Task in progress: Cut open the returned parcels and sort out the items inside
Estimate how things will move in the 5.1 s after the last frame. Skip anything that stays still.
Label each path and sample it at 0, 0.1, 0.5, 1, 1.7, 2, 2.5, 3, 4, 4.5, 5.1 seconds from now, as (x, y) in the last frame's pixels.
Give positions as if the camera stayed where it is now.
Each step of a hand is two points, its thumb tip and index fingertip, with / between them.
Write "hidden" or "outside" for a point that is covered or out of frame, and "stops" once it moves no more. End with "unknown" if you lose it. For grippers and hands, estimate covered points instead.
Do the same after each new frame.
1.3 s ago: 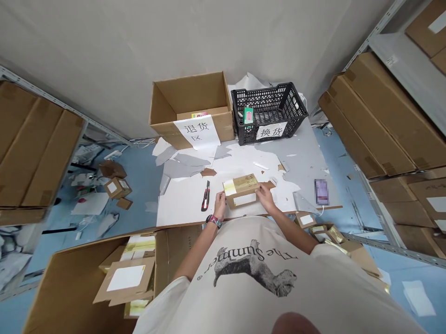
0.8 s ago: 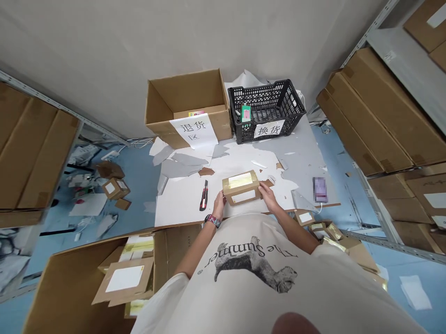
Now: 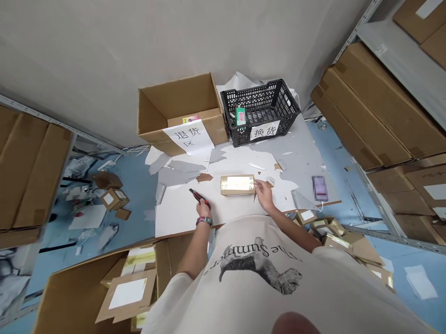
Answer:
red and black utility knife: (209, 194) (209, 192) (250, 177) (239, 183) (240, 185) (246, 185) (268, 183) (268, 186) (275, 187) (270, 189) (263, 185)
right hand: (254, 185)/(254, 181) (247, 185)/(246, 180) (247, 182)/(247, 174) (241, 188)/(231, 183) (243, 187)/(231, 181) (250, 186)/(238, 182) (270, 187)/(260, 182) (271, 188)/(260, 183) (273, 190)/(268, 184) (274, 193)/(267, 184) (268, 187)/(257, 182)

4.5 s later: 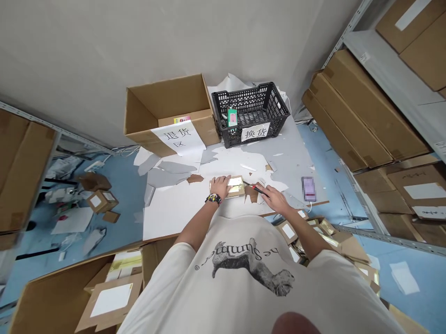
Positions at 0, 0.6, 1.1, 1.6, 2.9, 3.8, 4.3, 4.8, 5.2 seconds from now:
small taped cardboard parcel: (228, 187) (228, 188) (227, 187) (227, 187) (226, 188) (241, 188) (242, 188) (238, 189) (233, 188)
red and black utility knife: (259, 190) (253, 186) (259, 176) (256, 184) (268, 182) (217, 194) (216, 204) (209, 214) (160, 217)
left hand: (231, 186)/(231, 176) (230, 185)/(231, 177) (229, 188)/(231, 179) (235, 197)/(234, 187) (241, 192)/(240, 184) (218, 195)/(219, 193) (219, 205)/(221, 204) (209, 210)/(210, 213) (161, 213)/(167, 212)
right hand: (263, 194)/(257, 185) (258, 188)/(247, 183) (263, 182)/(259, 174) (259, 186)/(254, 184) (267, 182)/(264, 181) (234, 199)/(234, 192) (235, 196)/(233, 194) (240, 189)/(240, 178) (241, 187)/(239, 178)

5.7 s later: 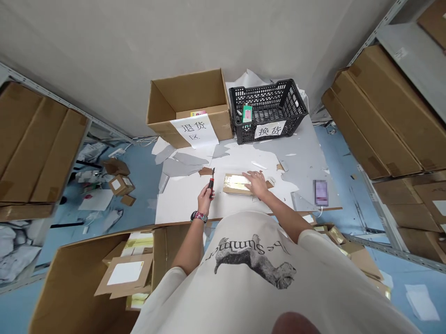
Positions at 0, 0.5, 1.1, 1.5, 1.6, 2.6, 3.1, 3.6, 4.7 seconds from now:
small taped cardboard parcel: (240, 184) (240, 182) (239, 185) (240, 186) (240, 185) (240, 169) (239, 170) stops
red and black utility knife: (211, 184) (215, 190) (203, 188) (210, 191) (203, 199) (203, 188) (249, 161) (239, 169) (253, 166)
left hand: (211, 187)/(210, 184) (215, 195)/(217, 186) (204, 194)/(202, 189) (214, 188)/(213, 186) (227, 182)/(226, 184) (206, 183)/(206, 187) (229, 174)/(220, 164) (232, 180)/(225, 162) (232, 180)/(224, 163)
right hand: (247, 183)/(242, 173) (241, 179)/(238, 174) (247, 175)/(248, 169) (260, 180)/(254, 177) (254, 178)/(252, 177) (249, 176)/(248, 172) (246, 168)/(246, 161) (245, 170)/(237, 168) (257, 169)/(255, 167)

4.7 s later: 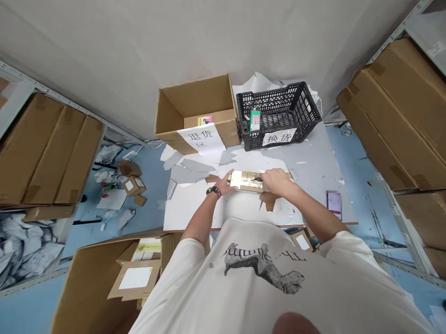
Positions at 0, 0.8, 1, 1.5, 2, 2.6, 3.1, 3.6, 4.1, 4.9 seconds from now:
red and black utility knife: (262, 179) (256, 177) (260, 179) (279, 183) (284, 190) (285, 188) (281, 191) (282, 181) (284, 188) (285, 191)
left hand: (239, 188)/(232, 170) (239, 189)/(232, 170) (239, 188)/(231, 170) (239, 189)/(232, 170) (241, 181)/(237, 173) (240, 180)/(247, 173) (255, 180)/(258, 171) (254, 178)/(257, 173) (258, 193)/(260, 184) (258, 193)/(260, 184)
right hand: (266, 181)/(264, 178) (255, 181)/(249, 177) (263, 182)/(259, 180) (285, 187)/(277, 182) (288, 194)/(283, 189) (292, 194)/(287, 186) (283, 197)/(281, 188) (287, 189)/(284, 178) (288, 189)/(283, 188) (282, 192)/(285, 194)

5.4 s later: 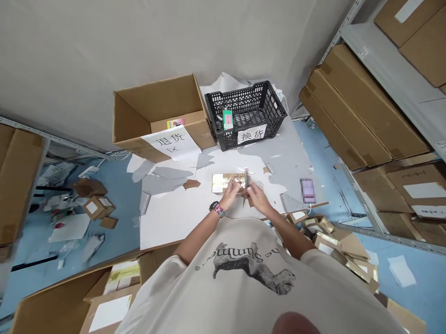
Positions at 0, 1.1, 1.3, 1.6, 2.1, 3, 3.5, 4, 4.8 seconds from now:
small taped cardboard parcel: (229, 183) (234, 189) (235, 189) (235, 188) (237, 190) (237, 191) (236, 189) stops
red and black utility knife: hidden (207, 203) (208, 205) (209, 206) (212, 213) (203, 222) (212, 212) (211, 205) (197, 209)
left hand: (238, 184)/(237, 178) (209, 203)/(210, 200) (208, 206)/(210, 202) (211, 206)/(213, 202) (214, 209)/(217, 206) (204, 222)/(204, 216) (214, 214)/(213, 204) (213, 208)/(211, 199) (198, 214)/(195, 211)

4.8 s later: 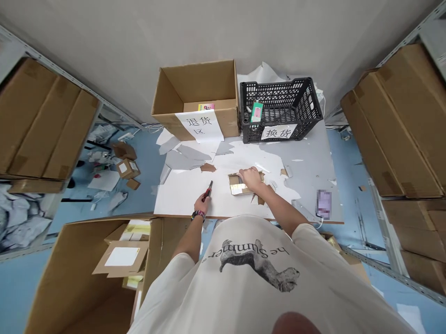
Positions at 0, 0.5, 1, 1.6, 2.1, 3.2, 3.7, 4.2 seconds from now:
yellow packet in clear wrap: hidden hidden hidden (247, 181) (247, 181) (251, 180) (250, 180) (249, 168)
left hand: (207, 197)/(205, 193) (217, 189)/(218, 185) (241, 190)/(242, 185) (240, 188)/(249, 178) (238, 186)/(245, 167) (242, 179)/(246, 175) (240, 180)/(244, 177) (238, 169)/(236, 162)
right hand: (238, 174)/(242, 176) (254, 183)/(252, 176) (251, 193)/(251, 184) (245, 200)/(245, 190) (247, 189)/(247, 189) (263, 185)/(260, 175) (263, 184)/(261, 174) (262, 176)/(264, 168)

